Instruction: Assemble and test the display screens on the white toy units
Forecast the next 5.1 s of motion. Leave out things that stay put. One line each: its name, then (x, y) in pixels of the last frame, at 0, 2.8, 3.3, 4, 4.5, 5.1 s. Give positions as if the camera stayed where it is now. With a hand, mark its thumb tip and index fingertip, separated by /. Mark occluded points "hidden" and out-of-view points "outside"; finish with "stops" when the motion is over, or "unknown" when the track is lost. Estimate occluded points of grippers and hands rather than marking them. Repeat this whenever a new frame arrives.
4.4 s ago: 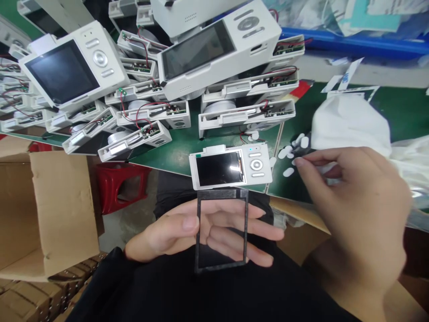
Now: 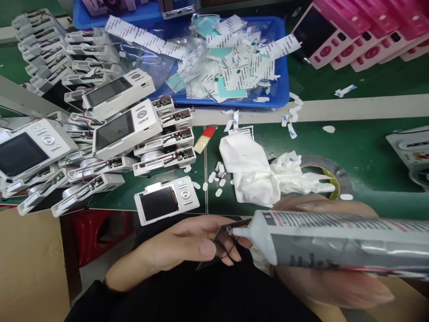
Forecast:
black-framed clear screen cover: (225, 241) (236, 231) (253, 195) (319, 173) (307, 152) (307, 153)
crumpled white wiping cloth: (298, 177) (298, 177) (298, 177) (298, 177) (298, 177) (317, 187)
left hand: (214, 247)/(250, 228) (225, 224)/(261, 219) (250, 190)/(259, 172) (316, 151)/(330, 155) (316, 126)/(319, 143) (309, 126)/(321, 143)

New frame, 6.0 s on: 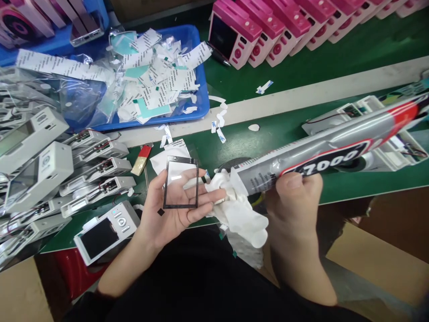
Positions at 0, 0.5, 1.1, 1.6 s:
black-framed clear screen cover: (181, 182) (179, 187) (182, 193) (181, 198)
silver and red glue tube: (332, 150) (326, 150) (340, 156) (343, 164)
crumpled white wiping cloth: (238, 213) (244, 214) (247, 221) (246, 228)
left hand: (171, 163)/(204, 174) (169, 169)/(204, 180) (175, 175)/(209, 186) (171, 181)/(207, 192)
right hand: (280, 172)/(262, 175) (298, 170)/(273, 186) (320, 177)/(280, 163) (323, 192)/(281, 166)

